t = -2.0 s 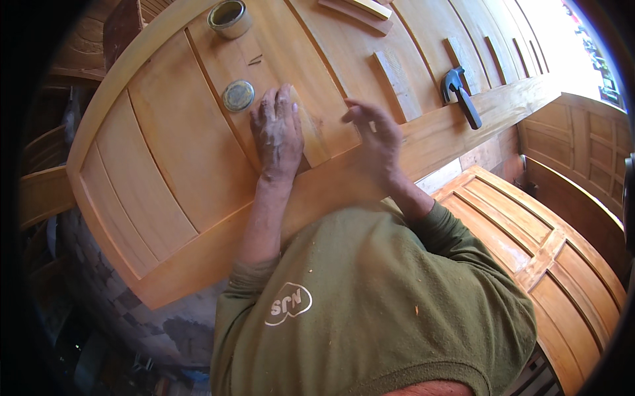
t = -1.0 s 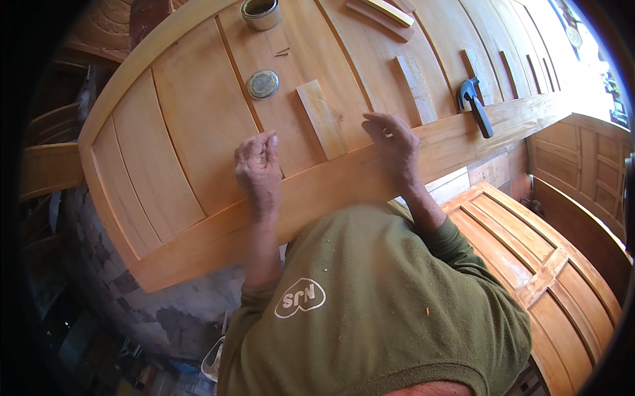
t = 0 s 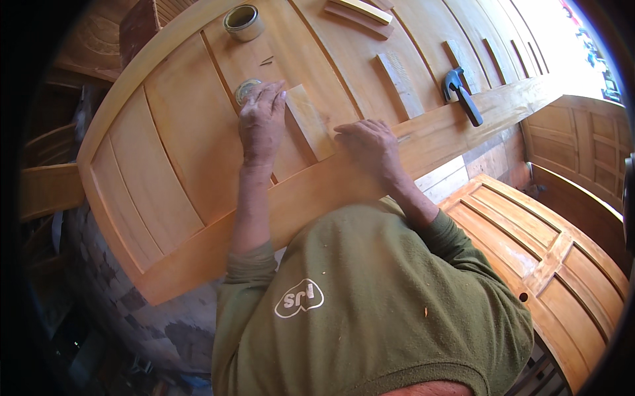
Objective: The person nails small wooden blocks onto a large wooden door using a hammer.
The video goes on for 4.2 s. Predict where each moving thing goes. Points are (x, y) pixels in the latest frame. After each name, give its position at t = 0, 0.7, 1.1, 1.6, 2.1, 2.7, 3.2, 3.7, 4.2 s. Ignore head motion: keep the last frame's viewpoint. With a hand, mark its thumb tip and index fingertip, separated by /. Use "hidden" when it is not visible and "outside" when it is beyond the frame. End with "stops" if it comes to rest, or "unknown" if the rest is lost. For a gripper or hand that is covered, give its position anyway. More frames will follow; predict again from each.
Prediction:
round metal can lid: (249, 92) (255, 90) (220, 107) (199, 120) stops
left hand: (281, 92)/(281, 84) (269, 94)/(261, 78) (234, 106)/(214, 88) (297, 95)/(291, 84) (302, 99)/(295, 86) (270, 93)/(264, 84) (286, 97)/(278, 87) (286, 100)/(277, 89) (291, 101)/(282, 89)
right hand: (339, 139)/(341, 131) (343, 131)/(347, 120) (348, 129)/(350, 118) (340, 138)/(344, 132) (334, 141)/(339, 132) (326, 144)/(327, 133) (329, 147)/(326, 137) (324, 141)/(322, 131) (320, 140)/(317, 124)

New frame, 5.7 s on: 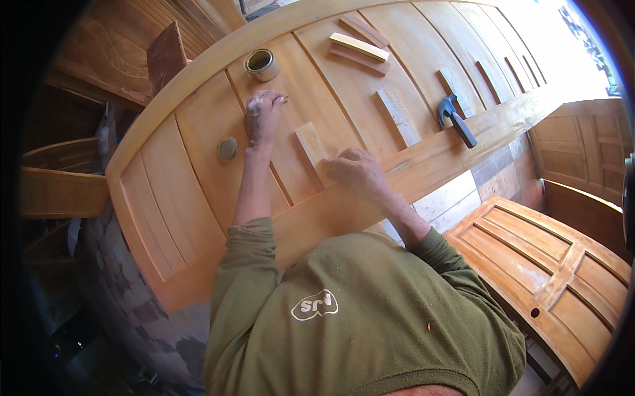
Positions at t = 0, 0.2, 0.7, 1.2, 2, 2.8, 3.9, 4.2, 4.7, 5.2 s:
claw hammer with black handle: (456, 120) (456, 120) (456, 120) (456, 120) (456, 120) (456, 120) (459, 121) (465, 119) (374, 177) (352, 172)
small metal nail: (285, 101) (288, 98) (288, 98) (284, 101) (323, 159) stops
left hand: (281, 97)/(278, 94) (287, 98)/(284, 95) (286, 96)/(283, 95) (280, 102)/(278, 101) (319, 162)/(315, 159) (319, 161)/(316, 159) (319, 164)/(314, 162) stops
right hand: (331, 177)/(327, 164) (332, 177)/(329, 163) (331, 177)/(329, 163) (330, 177)/(327, 163) (331, 180)/(327, 160) (331, 179)/(328, 160) (452, 126)/(460, 117) (466, 118)/(465, 119) (367, 185)/(375, 169) (348, 185)/(354, 170)

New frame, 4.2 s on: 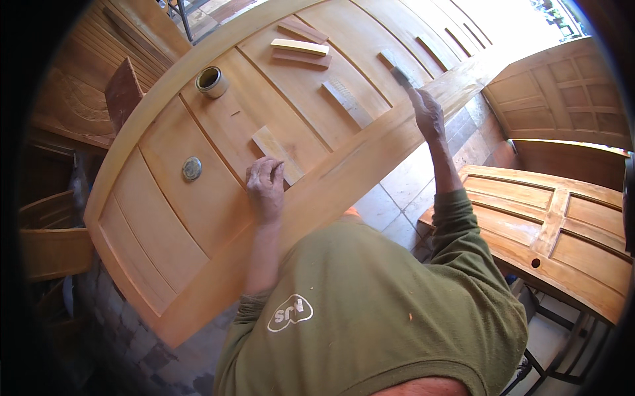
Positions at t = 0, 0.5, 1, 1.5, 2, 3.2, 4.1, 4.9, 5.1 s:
claw hammer with black handle: (412, 91) (334, 165) (312, 165) (328, 165) (335, 166) (335, 173) (342, 172) (321, 163) (317, 156)
left hand: (282, 165)/(278, 163) (280, 166)/(278, 165) (282, 169)/(278, 166) (283, 168)/(281, 161) (274, 126)/(268, 124) (256, 138)/(253, 133) (240, 135)/(239, 133) (262, 141)/(255, 136) (264, 141)/(256, 135)
right hand: (412, 90)/(412, 92) (328, 174)/(333, 158) (310, 179)/(312, 163) (321, 179)/(326, 166) (330, 177)/(336, 166) (333, 182)/(337, 172) (337, 183)/(341, 170) (303, 181)/(304, 156) (310, 170)/(306, 150)

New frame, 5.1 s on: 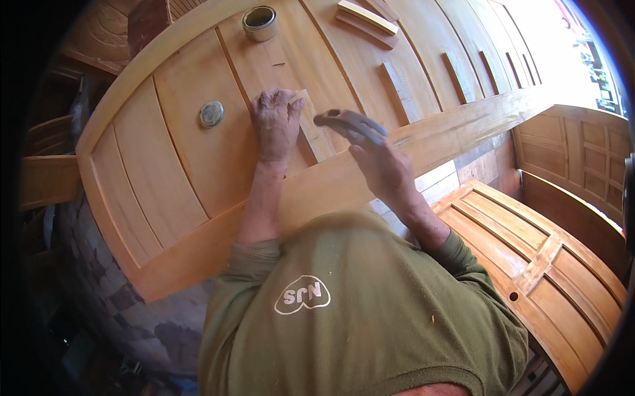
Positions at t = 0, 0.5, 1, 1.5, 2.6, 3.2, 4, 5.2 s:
claw hammer with black handle: (361, 138) (387, 156) (352, 143) (379, 152) (358, 159) (376, 147) (390, 174) (388, 273)
left hand: (302, 102)/(296, 93) (300, 103)/(293, 95) (303, 101)/(295, 93) (301, 101)/(293, 94) (301, 102)/(294, 93) (276, 97)/(272, 87) (293, 149)/(283, 134) (309, 171)/(308, 162)
right hand: (351, 150)/(354, 128) (354, 158)/(367, 129) (345, 160)/(352, 140) (348, 157)/(357, 140) (337, 162)/(340, 145) (372, 149)/(370, 153) (390, 181)/(388, 169) (401, 246)/(406, 243)

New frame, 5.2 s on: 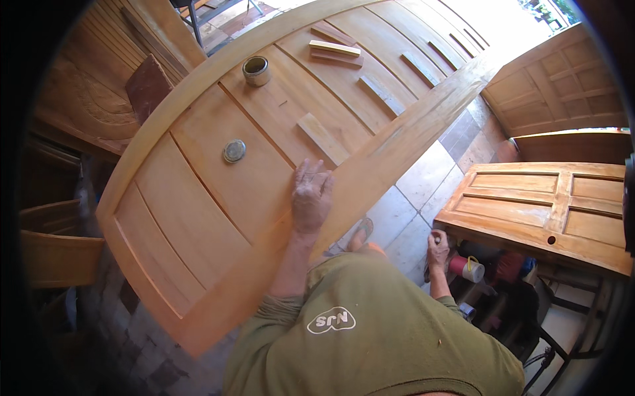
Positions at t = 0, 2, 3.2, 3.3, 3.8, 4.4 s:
left hand: (331, 179)/(328, 173) (302, 126)/(279, 113) (291, 117)/(279, 111) (286, 120)/(273, 116) (284, 121)/(270, 121) (484, 74)/(487, 63)
right hand: (431, 236)/(435, 231) (424, 242)/(423, 239) (424, 251)/(425, 247) (423, 250)/(424, 246) (430, 242)/(432, 239) (481, 190)/(482, 190)

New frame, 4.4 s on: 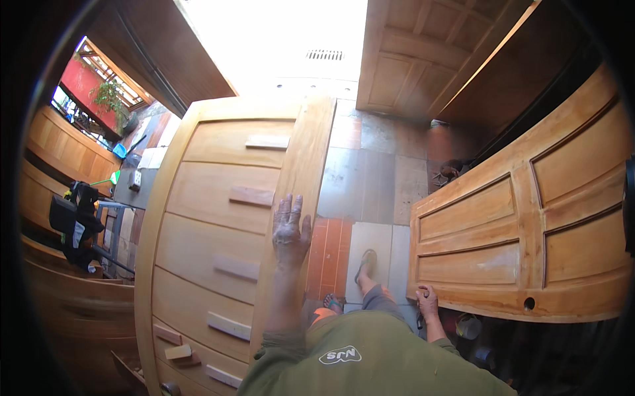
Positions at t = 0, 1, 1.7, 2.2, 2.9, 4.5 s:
claw hammer with black handle: hidden hidden hidden (301, 74) (201, 84) (120, 117)
left hand: (303, 218)/(295, 198) (299, 135)/(281, 126) (281, 126)/(261, 132) (267, 113)/(251, 122) (205, 87)/(205, 89) (117, 119)/(121, 120)
right hand: (416, 294)/(419, 289) (402, 157)/(403, 157) (372, 108)/(372, 108) (289, 65)/(288, 71) (192, 75)/(191, 80) (124, 104)/(124, 106)

